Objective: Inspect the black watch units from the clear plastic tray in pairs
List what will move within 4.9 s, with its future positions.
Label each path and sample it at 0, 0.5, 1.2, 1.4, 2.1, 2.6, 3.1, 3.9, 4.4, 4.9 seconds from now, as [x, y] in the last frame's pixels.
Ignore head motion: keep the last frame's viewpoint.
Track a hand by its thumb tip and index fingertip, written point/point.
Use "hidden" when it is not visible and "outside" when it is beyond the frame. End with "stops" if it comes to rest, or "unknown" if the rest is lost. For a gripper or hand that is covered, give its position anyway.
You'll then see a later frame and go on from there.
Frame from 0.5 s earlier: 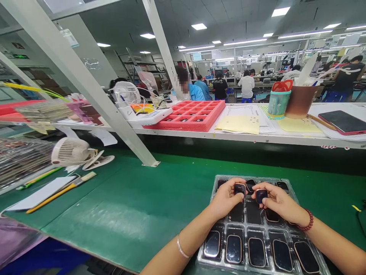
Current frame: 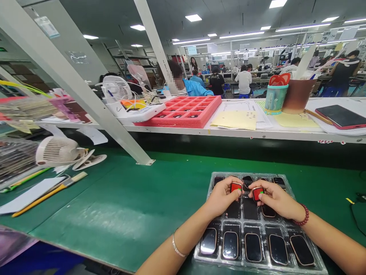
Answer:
black smartwatch with rose-gold rim: [236, 188] [238, 190] [240, 188] [239, 187] [238, 189] [239, 188] [239, 188] [239, 189] [238, 185] [231, 175]
black smartwatch with rose-gold rim: [258, 194] [261, 196] [260, 194] [259, 193] [260, 195] [258, 193] [258, 192] [257, 192] [256, 190] [273, 191]
left hand: [245, 192]/[243, 185] [242, 185]/[244, 187] [242, 190]/[245, 180] [244, 193]/[245, 180] [244, 194]/[246, 184] [241, 195]/[245, 183] [241, 195]/[245, 182] [244, 196]/[246, 182] [244, 196]/[244, 176] [226, 170]/[240, 176]
right hand: [256, 196]/[249, 190] [257, 194]/[252, 196] [256, 198]/[251, 191] [257, 199]/[251, 191] [258, 201]/[251, 194] [259, 190]/[250, 188] [260, 200]/[249, 188] [259, 200]/[248, 189] [258, 201]/[248, 182] [267, 174]/[256, 172]

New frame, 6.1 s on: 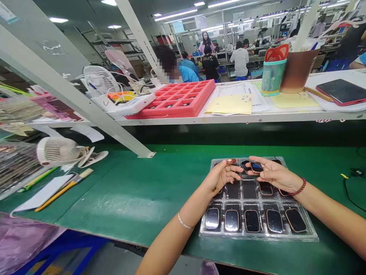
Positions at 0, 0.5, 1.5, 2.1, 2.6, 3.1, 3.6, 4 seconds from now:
black smartwatch with rose-gold rim: [231, 162] [231, 162] [238, 173] stops
black smartwatch with rose-gold rim: [257, 167] [261, 161] [260, 173] [257, 174] stops
left hand: [227, 158]/[238, 162] [226, 157]/[238, 163] [242, 176]/[243, 163] [242, 179]/[244, 165] [242, 179]/[245, 167] [244, 178]/[245, 169] [243, 176]/[245, 172] [242, 178]/[245, 169]
right hand: [258, 174]/[251, 159] [264, 156]/[250, 166] [255, 178]/[252, 169] [256, 179]/[249, 172] [255, 181]/[248, 174] stops

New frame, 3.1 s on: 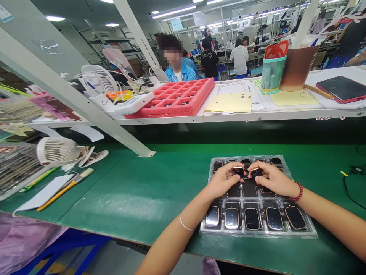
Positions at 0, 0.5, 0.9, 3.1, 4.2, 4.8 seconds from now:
black smartwatch with rose-gold rim: [238, 173] [237, 175] [238, 173] [231, 177] [215, 209] [233, 172]
black smartwatch with rose-gold rim: [256, 174] [256, 176] [257, 174] [252, 176] [327, 224] [251, 170]
left hand: [243, 176]/[245, 167] [243, 175]/[244, 170] [241, 177]/[244, 167] [238, 184]/[237, 169] [204, 240]/[226, 182] [240, 178]/[240, 168]
right hand: [255, 179]/[247, 172] [254, 178]/[247, 174] [255, 180]/[247, 174] [251, 180]/[244, 168] [297, 199]/[277, 176] [250, 175]/[242, 166]

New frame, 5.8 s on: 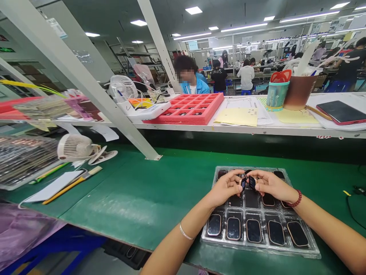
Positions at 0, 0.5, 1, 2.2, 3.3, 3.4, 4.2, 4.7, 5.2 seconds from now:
black smartwatch with rose-gold rim: [243, 183] [244, 184] [244, 184] [236, 194] hidden hidden [237, 197] stops
black smartwatch with rose-gold rim: [252, 183] [251, 184] [251, 184] [252, 196] [254, 179] [256, 179] stops
left hand: [245, 188]/[245, 173] [246, 190]/[246, 176] [245, 190]/[245, 177] [238, 186]/[244, 186] [252, 188]/[253, 172] [252, 187]/[253, 172] [250, 185]/[251, 172] stops
right hand: [254, 187]/[247, 177] [253, 188]/[246, 179] [253, 189]/[245, 178] [259, 184]/[258, 188] [259, 181]/[251, 178] [259, 181]/[253, 179] [261, 183]/[255, 178] [261, 183]/[254, 176] [257, 183]/[251, 173]

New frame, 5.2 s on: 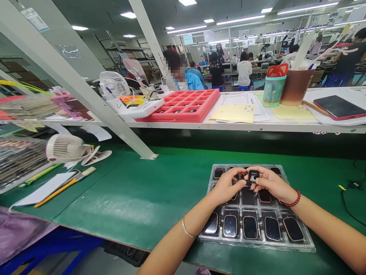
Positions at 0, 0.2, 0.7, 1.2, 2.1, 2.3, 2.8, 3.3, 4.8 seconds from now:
black smartwatch with rose-gold rim: [254, 176] [255, 177] [248, 193] stops
black smartwatch with rose-gold rim: [265, 196] [265, 196] [266, 197] [267, 199] [256, 172] [257, 171] [253, 171] stops
black smartwatch with rose-gold rim: [283, 200] [283, 200] [283, 200] [283, 199] [268, 171] [266, 174] [268, 173] [270, 174] [269, 176]
left hand: [245, 182]/[248, 172] [245, 181]/[247, 172] [241, 177]/[244, 169] [270, 204]/[268, 194] [260, 172]/[259, 166] [259, 170]/[258, 166] [253, 177]/[258, 167] [255, 174]/[258, 166] [256, 173]/[259, 169]
right hand: [253, 180]/[247, 171] [253, 182]/[247, 172] [251, 201]/[240, 184] [287, 201]/[288, 198] [271, 172]/[262, 165] [269, 175]/[261, 168] [266, 175]/[260, 166] [268, 173]/[262, 170] [266, 175]/[261, 172]

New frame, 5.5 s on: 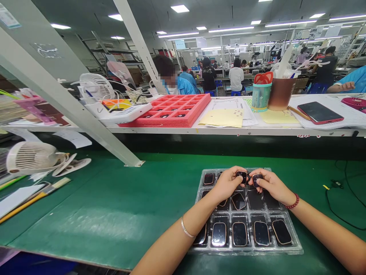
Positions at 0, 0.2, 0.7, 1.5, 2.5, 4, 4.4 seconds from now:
left hand: [245, 178]/[248, 173] [245, 178]/[248, 173] [244, 181]/[247, 172] [244, 179]/[246, 172] [244, 179]/[247, 172] [245, 180]/[248, 174] [239, 182]/[246, 172]

